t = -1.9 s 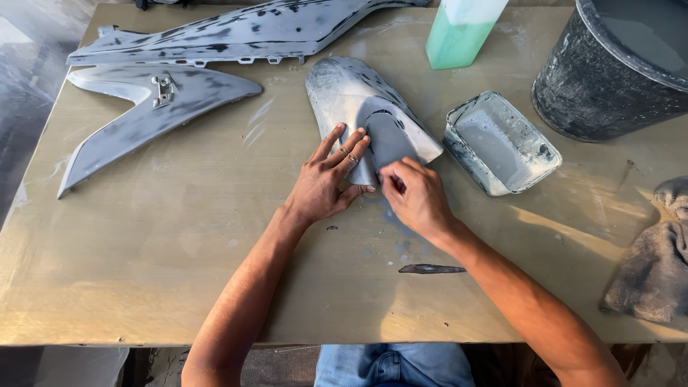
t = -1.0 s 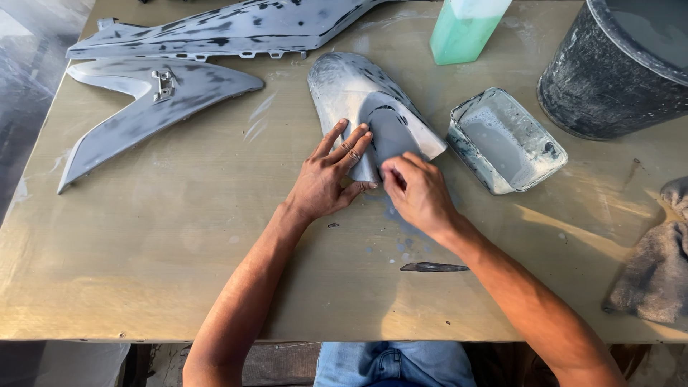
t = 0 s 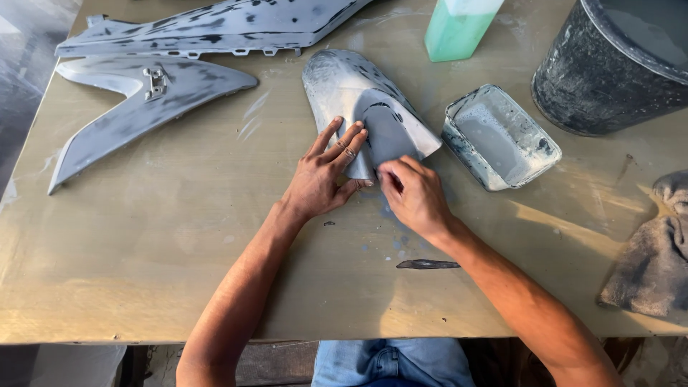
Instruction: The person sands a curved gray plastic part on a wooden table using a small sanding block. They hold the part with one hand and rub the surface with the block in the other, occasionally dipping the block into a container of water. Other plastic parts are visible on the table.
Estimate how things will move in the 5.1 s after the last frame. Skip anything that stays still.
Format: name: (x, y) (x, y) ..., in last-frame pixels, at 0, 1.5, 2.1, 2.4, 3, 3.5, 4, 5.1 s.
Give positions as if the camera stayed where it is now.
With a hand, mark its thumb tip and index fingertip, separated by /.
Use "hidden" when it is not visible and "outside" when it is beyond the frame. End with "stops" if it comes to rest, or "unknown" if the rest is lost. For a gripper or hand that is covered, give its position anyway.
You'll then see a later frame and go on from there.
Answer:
small gray sanding block: (381, 174) (398, 173) (407, 167) (403, 175) (406, 180) (393, 178) (387, 180) (393, 179)
right hand: (385, 174)/(380, 172) (408, 170)/(397, 170) (409, 175)/(403, 171) (404, 174)/(404, 168) (409, 172)/(408, 171) (394, 174)/(398, 172) (378, 172)/(429, 119) (392, 176)/(419, 115)

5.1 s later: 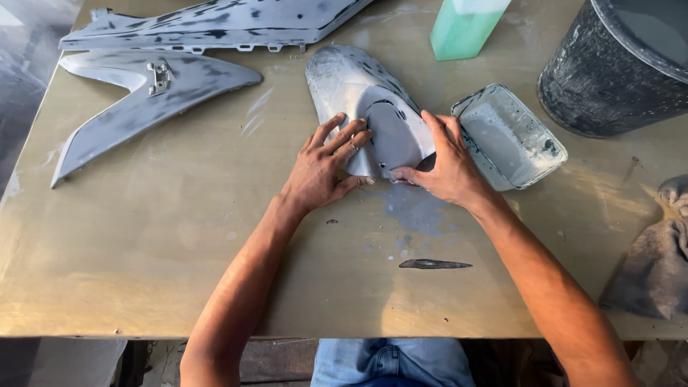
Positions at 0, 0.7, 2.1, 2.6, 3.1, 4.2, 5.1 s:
curved gray plastic fender part: (368, 109) (368, 114) (374, 130) stops
small gray sanding block: (398, 177) (397, 182) (386, 200) (398, 207) stops
left hand: (375, 182)/(370, 130) (383, 82)/(376, 74) (402, 125)/(389, 95) (395, 116)/(387, 96) stops
right hand: (396, 174)/(424, 113) (397, 181)/(427, 117) (387, 197)/(424, 138) (400, 204)/(418, 149) (398, 203)/(411, 159) (396, 200)/(409, 163) (402, 202)/(415, 150)

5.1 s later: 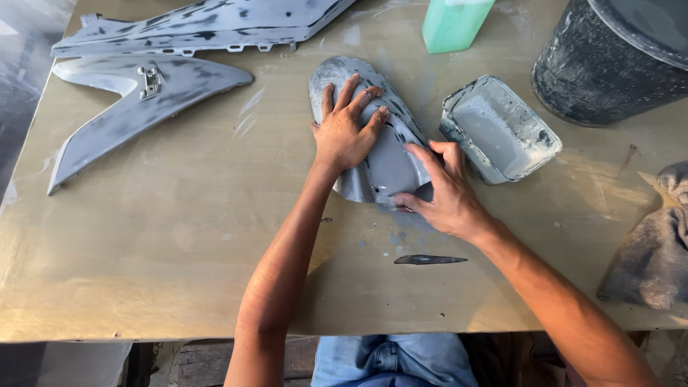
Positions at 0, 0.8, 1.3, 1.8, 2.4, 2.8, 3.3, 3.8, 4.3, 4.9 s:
small gray sanding block: (396, 202) (379, 199) (380, 204) (378, 196) (381, 211) (386, 198) (379, 199) (379, 198) (384, 205) (378, 197)
right hand: (398, 200)/(410, 148) (380, 196)/(409, 139) (378, 199)/(411, 140) (375, 187)/(410, 140) (380, 197)/(415, 141) (383, 197)/(419, 139) (375, 195)/(417, 138) (377, 193)/(416, 141) (380, 200)/(414, 144) (374, 190)/(409, 143)

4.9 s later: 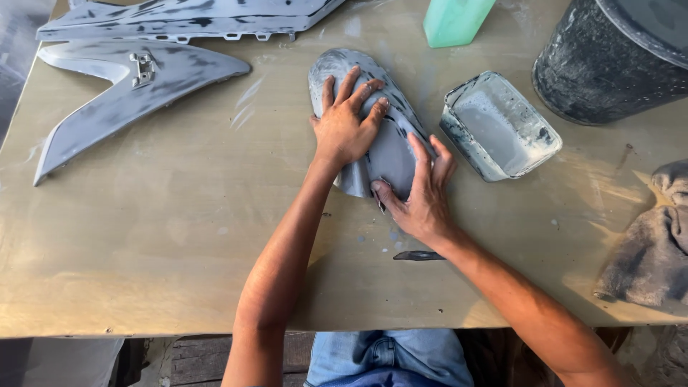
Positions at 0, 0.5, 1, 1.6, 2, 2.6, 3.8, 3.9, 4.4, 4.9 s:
small gray sanding block: (378, 191) (386, 198) (392, 199) (380, 192) (383, 188) (399, 198) (398, 197) (397, 199) (383, 194) (381, 195)
right hand: (374, 184)/(412, 137) (381, 193)/(416, 135) (383, 197)/(423, 138) (373, 187)/(415, 137) (377, 181)/(411, 144) (389, 197)/(420, 143) (394, 195)/(416, 137) (393, 196)/(417, 130) (379, 190)/(418, 133) (376, 188)/(414, 134)

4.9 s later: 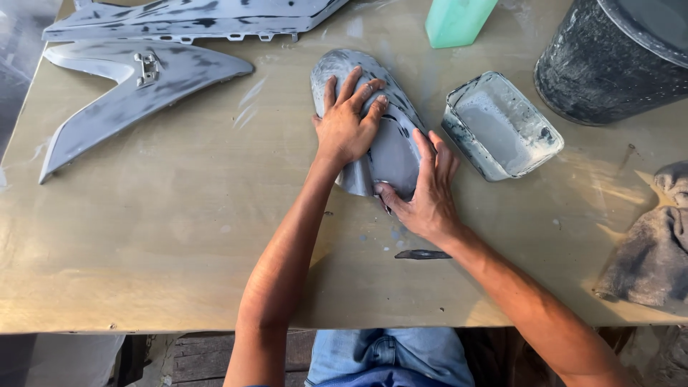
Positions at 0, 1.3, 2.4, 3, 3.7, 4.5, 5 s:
small gray sanding block: (383, 193) (385, 199) (401, 198) (381, 194) (404, 197) (398, 195) (404, 196)
right hand: (378, 187)/(416, 133) (378, 192)/(417, 135) (393, 194)/(423, 132) (377, 188)/(417, 137) (397, 192)/(427, 133) (389, 193)/(420, 133) (396, 194)/(429, 131)

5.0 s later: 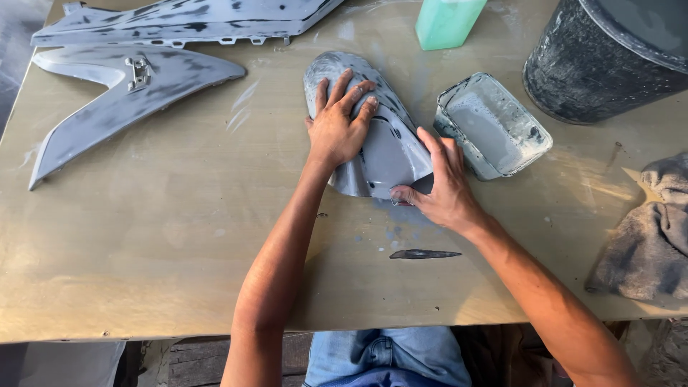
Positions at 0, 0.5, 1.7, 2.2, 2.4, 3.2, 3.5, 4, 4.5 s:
small gray sanding block: (399, 197) (395, 196) (387, 203) (381, 202) (399, 202) (387, 202) (390, 202) (408, 182) (402, 175)
right hand: (391, 195)/(422, 131) (387, 196)/(419, 129) (378, 203)/(417, 126) (372, 203)/(413, 128) (389, 205)/(417, 124) (373, 203)/(407, 123) (383, 205)/(414, 123) (404, 177)/(424, 143) (407, 193)/(399, 171)

